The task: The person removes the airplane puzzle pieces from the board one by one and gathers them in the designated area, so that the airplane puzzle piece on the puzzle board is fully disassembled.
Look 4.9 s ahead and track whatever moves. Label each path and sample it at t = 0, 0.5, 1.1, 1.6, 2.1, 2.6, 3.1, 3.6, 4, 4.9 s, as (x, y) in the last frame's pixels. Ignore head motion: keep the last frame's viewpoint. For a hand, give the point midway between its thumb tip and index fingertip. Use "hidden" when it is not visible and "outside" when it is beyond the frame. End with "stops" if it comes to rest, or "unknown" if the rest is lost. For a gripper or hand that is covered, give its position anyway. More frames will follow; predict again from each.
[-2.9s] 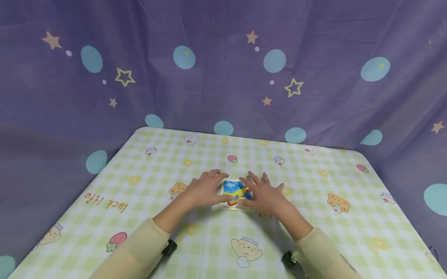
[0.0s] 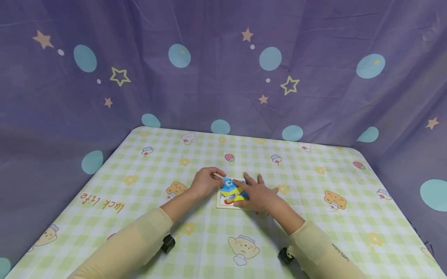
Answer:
blue sky corner puzzle piece: (227, 181) (222, 180) (212, 179) (202, 179) (190, 179) (176, 179) (172, 179) stops
left hand: (220, 180) (215, 178) (205, 176) (195, 176) (183, 175) (170, 174) (165, 175) (165, 175) (169, 174) (197, 173)

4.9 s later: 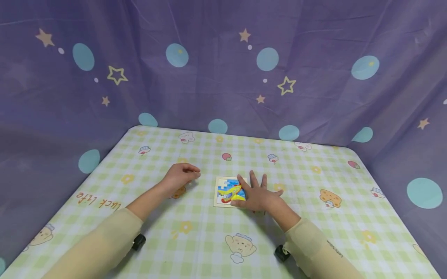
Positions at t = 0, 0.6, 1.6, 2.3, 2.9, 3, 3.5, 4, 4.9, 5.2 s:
left hand: (194, 172) (208, 173) (225, 176) (222, 181) (222, 184) (222, 185) (222, 185) (222, 185) (223, 183) (225, 182)

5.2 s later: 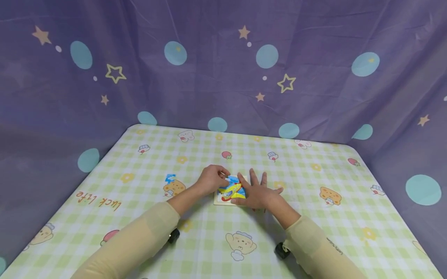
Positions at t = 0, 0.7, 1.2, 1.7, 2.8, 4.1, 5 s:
blue sky edge puzzle piece: (232, 180) (229, 176) (223, 177) (209, 177) (188, 177) stops
left hand: (224, 180) (221, 176) (215, 177) (200, 177) (180, 176) (179, 168) (203, 169)

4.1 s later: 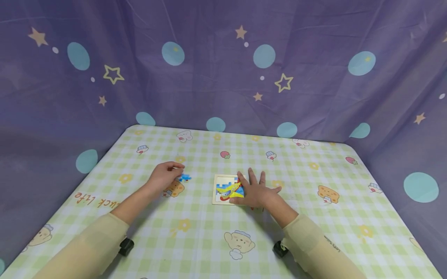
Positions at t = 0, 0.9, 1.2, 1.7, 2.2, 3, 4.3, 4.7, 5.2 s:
left hand: (178, 168) (202, 169) (212, 170) (225, 173) (234, 177) (229, 183) stops

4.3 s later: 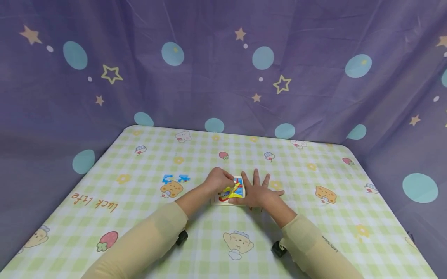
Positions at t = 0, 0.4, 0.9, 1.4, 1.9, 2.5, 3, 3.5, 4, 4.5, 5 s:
puzzle piece with red and yellow airplane tail: (238, 182) (238, 182) (238, 182) (238, 181) (236, 179) (222, 176) (208, 177) (200, 178) stops
left hand: (229, 184) (229, 182) (230, 181) (231, 181) (229, 178) (214, 175) (200, 176) (193, 177) (192, 177) (190, 172) (195, 172)

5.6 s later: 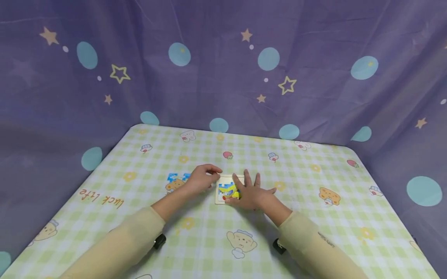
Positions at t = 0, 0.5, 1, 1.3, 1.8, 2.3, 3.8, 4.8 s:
left hand: (215, 174) (218, 179) (217, 186) (217, 188) (217, 188) (216, 185) (217, 184) (215, 180)

